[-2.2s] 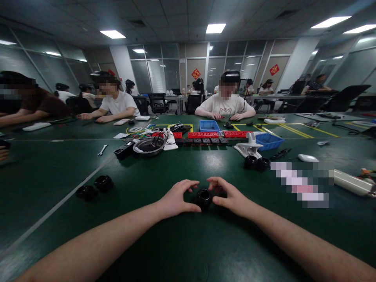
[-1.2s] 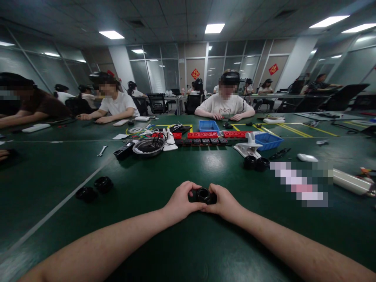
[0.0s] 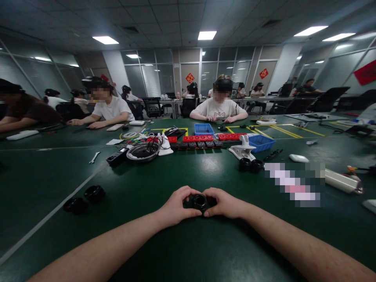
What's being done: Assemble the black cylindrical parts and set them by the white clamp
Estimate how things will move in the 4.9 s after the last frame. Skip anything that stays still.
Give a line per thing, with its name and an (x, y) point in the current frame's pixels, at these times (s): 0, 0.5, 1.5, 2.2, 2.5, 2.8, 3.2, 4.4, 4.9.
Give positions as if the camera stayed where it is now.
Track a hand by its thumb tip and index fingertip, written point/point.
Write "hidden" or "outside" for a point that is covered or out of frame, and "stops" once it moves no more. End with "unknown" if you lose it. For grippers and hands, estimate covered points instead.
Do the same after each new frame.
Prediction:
right hand: (205, 217)/(202, 204) (197, 214)/(205, 206) (204, 218)/(200, 207) (198, 212)/(205, 205) (203, 225)/(197, 199) (207, 219)/(200, 207) (206, 219)/(202, 210) stops

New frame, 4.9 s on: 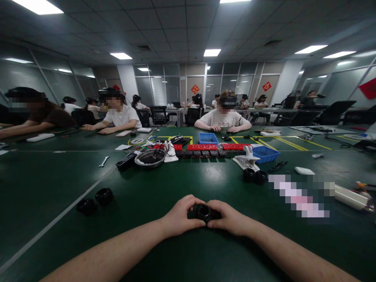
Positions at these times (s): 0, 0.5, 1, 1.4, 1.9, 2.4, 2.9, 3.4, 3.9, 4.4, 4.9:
right hand: (209, 227)/(205, 217) (204, 227)/(210, 214) (205, 232)/(200, 208) (209, 228)/(201, 213) (209, 227)/(202, 214) (203, 223)/(210, 213) (208, 230)/(202, 212) (209, 227)/(204, 215) (209, 227)/(204, 216) (204, 226)/(211, 214) (207, 231)/(204, 216)

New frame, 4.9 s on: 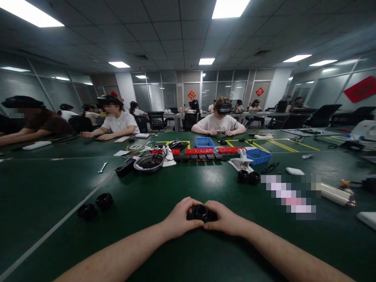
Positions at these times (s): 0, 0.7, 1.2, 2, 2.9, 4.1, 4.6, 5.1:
right hand: (205, 229)/(201, 216) (206, 227)/(201, 216) (205, 230)/(207, 217) (204, 228)/(198, 214) (205, 226)/(199, 214) (202, 228)/(196, 206) (203, 223)/(197, 212) (201, 222)/(205, 212)

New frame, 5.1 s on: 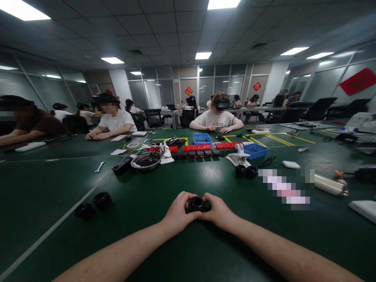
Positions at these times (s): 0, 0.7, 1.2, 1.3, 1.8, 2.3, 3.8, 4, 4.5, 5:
right hand: (199, 216)/(203, 207) (204, 218)/(198, 192) (202, 219)/(197, 207) (202, 219)/(197, 208) (198, 217)/(203, 207) (200, 222)/(196, 204) (202, 220)/(201, 212) (197, 218)/(203, 208) (203, 223)/(198, 207) (203, 220)/(200, 212)

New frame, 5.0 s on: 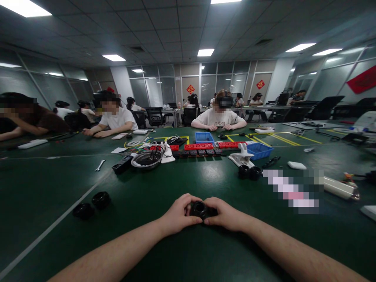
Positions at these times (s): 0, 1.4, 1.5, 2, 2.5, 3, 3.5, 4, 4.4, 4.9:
right hand: (205, 223)/(202, 215) (202, 222)/(200, 214) (203, 222)/(200, 214) (202, 221)/(200, 213) (203, 223)/(206, 212) (198, 222)/(201, 204) (205, 223)/(201, 213) (205, 225)/(207, 213) (202, 220)/(208, 213) (205, 226)/(201, 212)

